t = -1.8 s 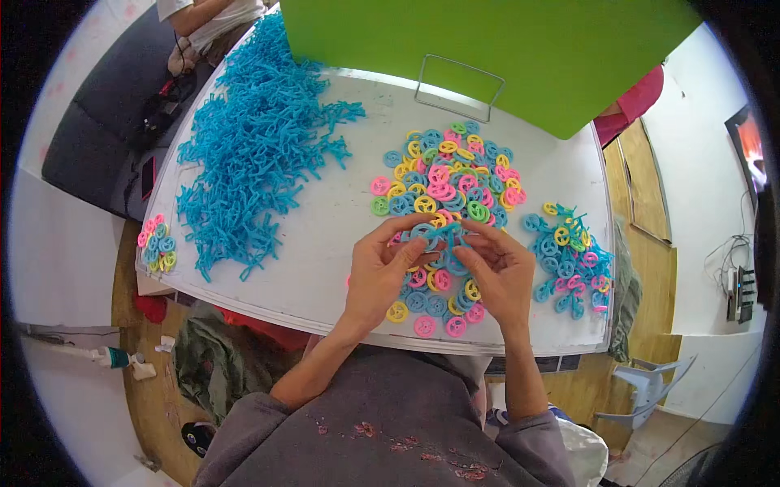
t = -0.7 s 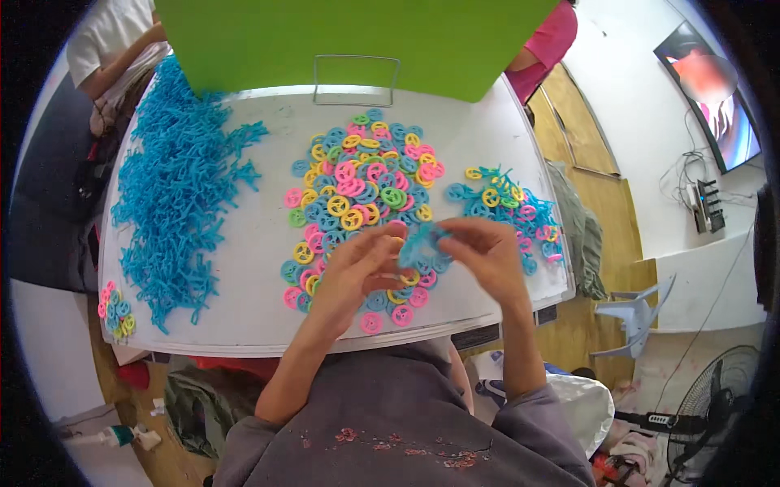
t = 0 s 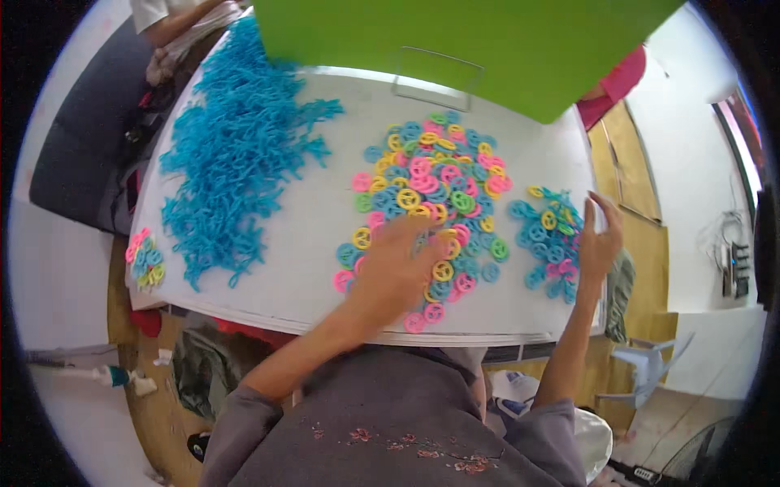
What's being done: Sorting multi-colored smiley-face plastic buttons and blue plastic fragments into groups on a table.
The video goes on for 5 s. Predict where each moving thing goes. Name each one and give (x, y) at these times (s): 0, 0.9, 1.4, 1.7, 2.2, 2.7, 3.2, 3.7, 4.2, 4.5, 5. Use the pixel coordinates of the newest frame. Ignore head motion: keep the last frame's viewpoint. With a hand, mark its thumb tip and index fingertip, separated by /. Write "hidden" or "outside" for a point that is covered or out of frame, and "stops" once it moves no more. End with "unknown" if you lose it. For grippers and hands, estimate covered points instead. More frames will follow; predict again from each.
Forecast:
blue plastic bicycle frame: hidden (414, 212) (548, 241) (538, 262) (480, 268) (482, 264) (477, 260) (476, 247) (478, 265) (531, 297) (554, 266)
blue plastic wheel: hidden hidden hidden (503, 260) (463, 255) (464, 259) (460, 254) (458, 246) (451, 255) (520, 299) hidden
blue plastic wheel: hidden hidden hidden hidden hidden (505, 255) (505, 255) (505, 255) (505, 255) (505, 255) (489, 255)
green plastic wheel: (498, 250) (498, 250) (499, 248) (509, 221) stops
left hand: (427, 266)/(439, 238) (389, 194)/(387, 192) (494, 272)/(503, 253) (492, 272)/(498, 254) (464, 255)/(463, 245) (454, 257)/(458, 249) (445, 249)/(452, 239) (443, 248)/(444, 239) (449, 257)/(458, 242) (518, 282)/(521, 283) (492, 277)/(506, 257)
right hand: (590, 203)/(592, 195) (425, 247)/(435, 202) (548, 242)/(547, 229) (532, 264)/(537, 253) (489, 272)/(487, 260) (482, 273)/(484, 257) (471, 267)/(472, 253) (467, 257)/(471, 245) (480, 278)/(483, 254) (521, 296)/(529, 269) (548, 266)/(548, 256)

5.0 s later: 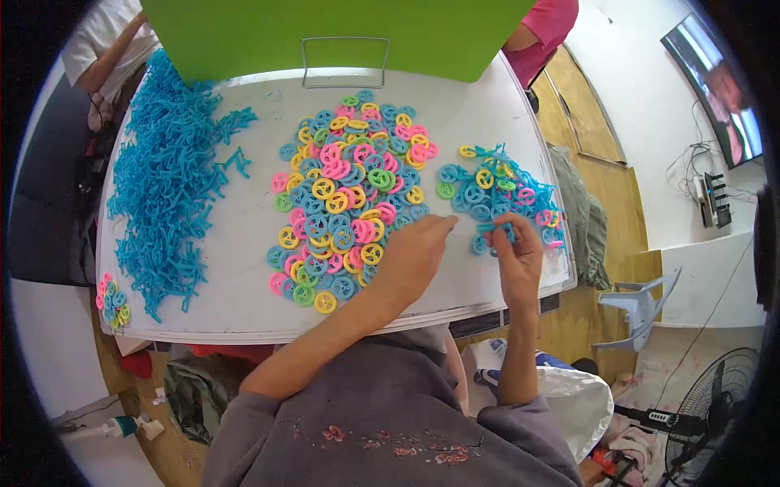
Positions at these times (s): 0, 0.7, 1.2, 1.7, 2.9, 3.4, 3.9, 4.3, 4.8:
blue plastic bicycle frame: (502, 230) (423, 235) (405, 239) (401, 239) (406, 227) (536, 163) hidden hidden hidden
blue plastic wheel: (425, 229) (399, 233) (384, 234) (390, 238) (392, 227) (527, 149) hidden hidden hidden
left hand: (439, 252)/(450, 229) (393, 228)/(395, 218) (375, 231)/(375, 224) (376, 235)/(380, 221) (381, 228)/(386, 212) (368, 454)/outside (282, 328)/outside (231, 395)/outside (251, 168)/(249, 152)
right hand: (496, 230)/(495, 220) (418, 236)/(417, 223) (406, 241)/(407, 233) (402, 244)/(404, 225) (403, 234)/(408, 219) (538, 154)/(542, 150) (445, 208)/(451, 193) (414, 232)/(420, 205) (413, 218)/(410, 203)

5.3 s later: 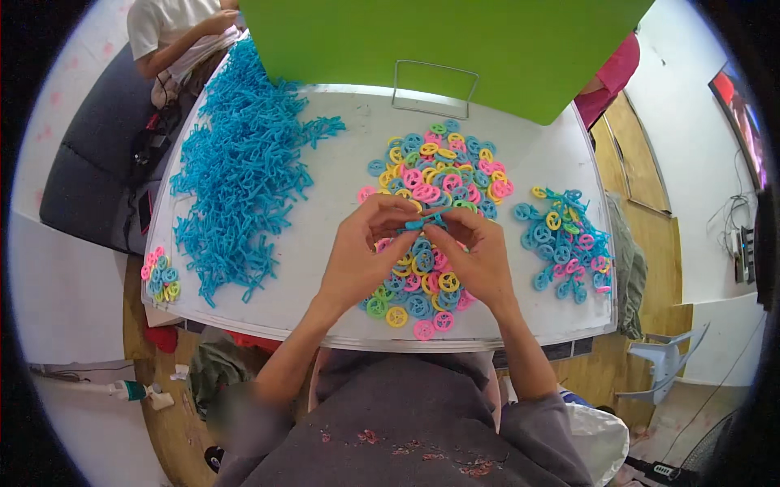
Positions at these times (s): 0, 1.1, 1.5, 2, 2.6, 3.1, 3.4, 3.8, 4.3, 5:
blue plastic bicycle frame: (424, 223) (433, 232) (421, 240) (429, 228) (430, 227) (423, 228) (417, 236) (420, 255) (447, 219) (434, 214)
green plastic wheel: hidden (394, 230) (397, 232) (408, 231) (409, 230) (401, 229) (389, 235) hidden hidden (450, 231)
green plastic wheel: hidden hidden hidden hidden hidden hidden hidden hidden (369, 260) (405, 225)
left hand: (415, 237)/(413, 207) (391, 229)/(388, 223) (393, 237)/(391, 228) (397, 233)/(401, 223) (394, 233)/(399, 224) (394, 230)/(395, 220) (393, 237)/(395, 225) (398, 272)/(392, 249) (364, 262)/(361, 250) (401, 222)/(407, 213)
right hand: (428, 239)/(427, 216) (432, 239)/(432, 226) (427, 244)/(426, 231) (428, 238)/(430, 228) (428, 230)/(425, 231) (426, 235)/(431, 228) (426, 247)/(425, 231) (429, 259)/(423, 239) (442, 222)/(440, 217) (434, 225)/(437, 201)

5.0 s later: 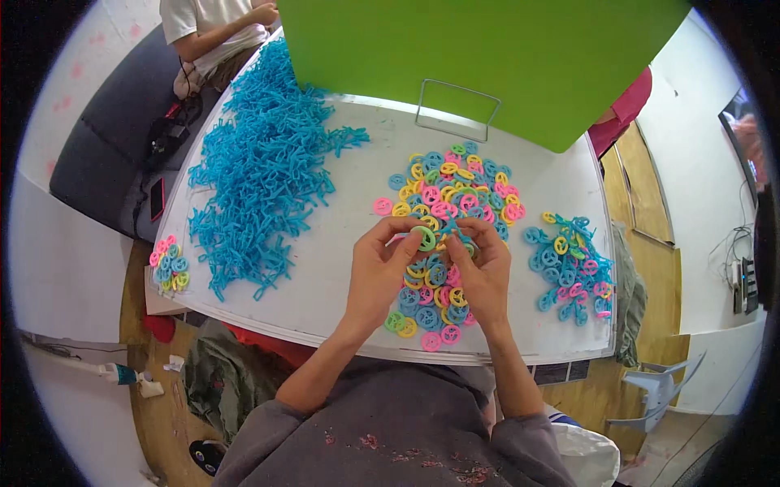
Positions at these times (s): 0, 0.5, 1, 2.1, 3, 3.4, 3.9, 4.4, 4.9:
blue plastic bicycle frame: (452, 230) (452, 242) (445, 237) (445, 243) (440, 244) (456, 259) (550, 242) hidden hidden
green plastic wheel: (423, 239) (426, 245) (409, 244) (425, 241) (421, 243) (435, 258) (532, 241) hidden hidden
blue plastic bicycle frame: hidden hidden hidden hidden hidden hidden (330, 186) (394, 212) (444, 242)
left hand: (419, 235)/(426, 228) (421, 245)/(425, 236) (409, 245)/(410, 237) (417, 237)/(421, 225) (411, 234)/(416, 226) (429, 260)/(431, 242) (323, 182)/(328, 174) (371, 216)/(384, 208) (415, 250)/(426, 231)
right hand: (449, 241)/(453, 219) (441, 249)/(442, 238) (449, 240)/(444, 229) (441, 248)/(441, 232) (438, 250)/(439, 236) (460, 262)/(461, 249) (553, 246)/(552, 235) (481, 237)/(474, 218) (453, 256)/(447, 233)

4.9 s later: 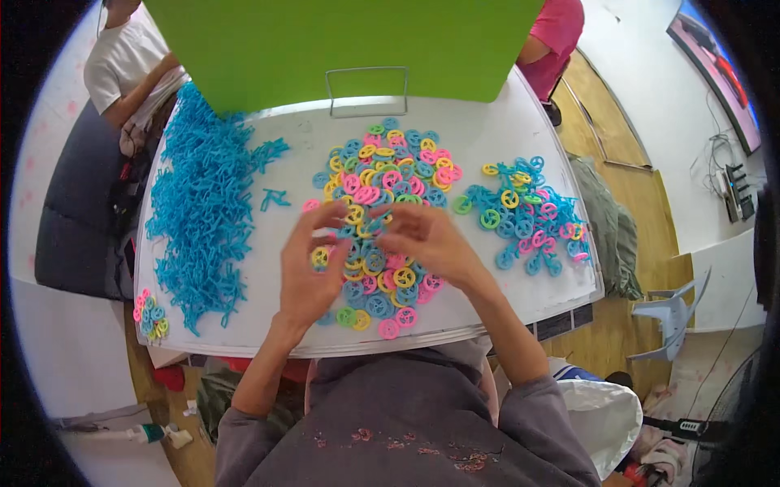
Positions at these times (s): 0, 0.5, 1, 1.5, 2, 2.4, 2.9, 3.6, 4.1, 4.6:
blue plastic bicycle frame: (370, 226) (403, 216) (378, 232) (368, 236) (368, 246) (368, 252) (367, 248) (368, 268) (387, 260) (366, 262)
blue plastic wheel: (327, 317) (303, 281) (318, 261) (337, 258) (343, 251) (343, 252) (344, 252) (346, 264) hidden hidden
blue plastic wheel: (298, 265) (298, 265) (298, 265) (298, 265) (298, 265) (298, 265) (298, 265) (298, 265) (296, 259) (327, 267)
left hand: (342, 242)/(345, 221) (311, 293)/(307, 279) (325, 270)/(325, 240) (340, 260)/(339, 246) (343, 258)/(345, 242) (338, 252)/(340, 237) (335, 251)/(340, 240) (352, 263)/(354, 249) (310, 258)/(304, 241) (330, 265)/(327, 255)
right hand: (384, 238)/(375, 216) (400, 221)/(399, 207) (375, 236)/(376, 229) (368, 249)/(372, 242) (364, 259)/(364, 237) (368, 257)/(370, 243) (361, 254)/(368, 248) (375, 278)/(366, 250) (390, 271)/(380, 252) (375, 267)/(369, 253)

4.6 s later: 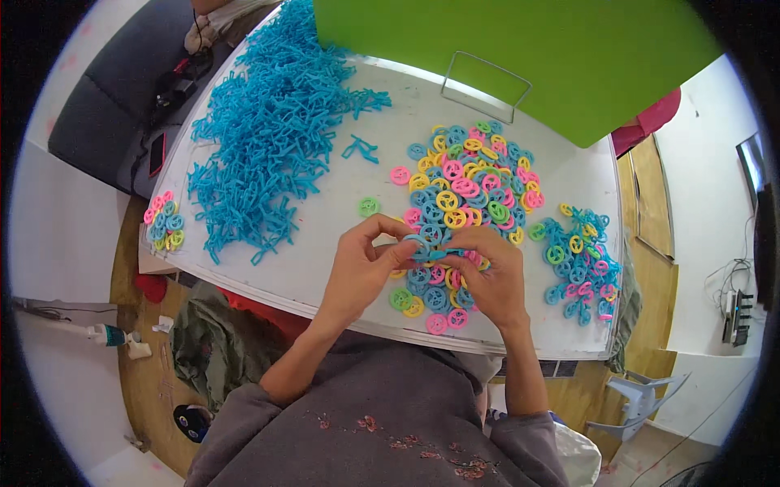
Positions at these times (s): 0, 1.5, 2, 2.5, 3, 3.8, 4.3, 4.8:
blue plastic bicycle frame: (444, 253) (455, 238) (457, 238) (457, 240) (450, 253) (502, 246) (595, 255) hidden
blue plastic wheel: (416, 246) (433, 237) (436, 237) (434, 238) (430, 252) (480, 246) hidden hidden
blue plastic bicycle frame: (361, 149) (361, 149) (361, 149) (361, 149) (361, 149) (361, 149) (366, 147) (483, 244)
left hand: (409, 243)/(408, 231) (419, 233)/(426, 226) (410, 236)/(429, 224) (410, 234)/(424, 224) (417, 255)/(433, 240) (433, 250)/(437, 221) (368, 169)/(380, 151) (454, 249)/(466, 234)
right hand: (449, 260)/(451, 245) (450, 246)/(451, 235) (454, 244)/(461, 234) (456, 245)/(459, 236) (461, 261)/(464, 246) (523, 259)/(526, 243) (597, 253)/(603, 248) (477, 254)/(483, 234)

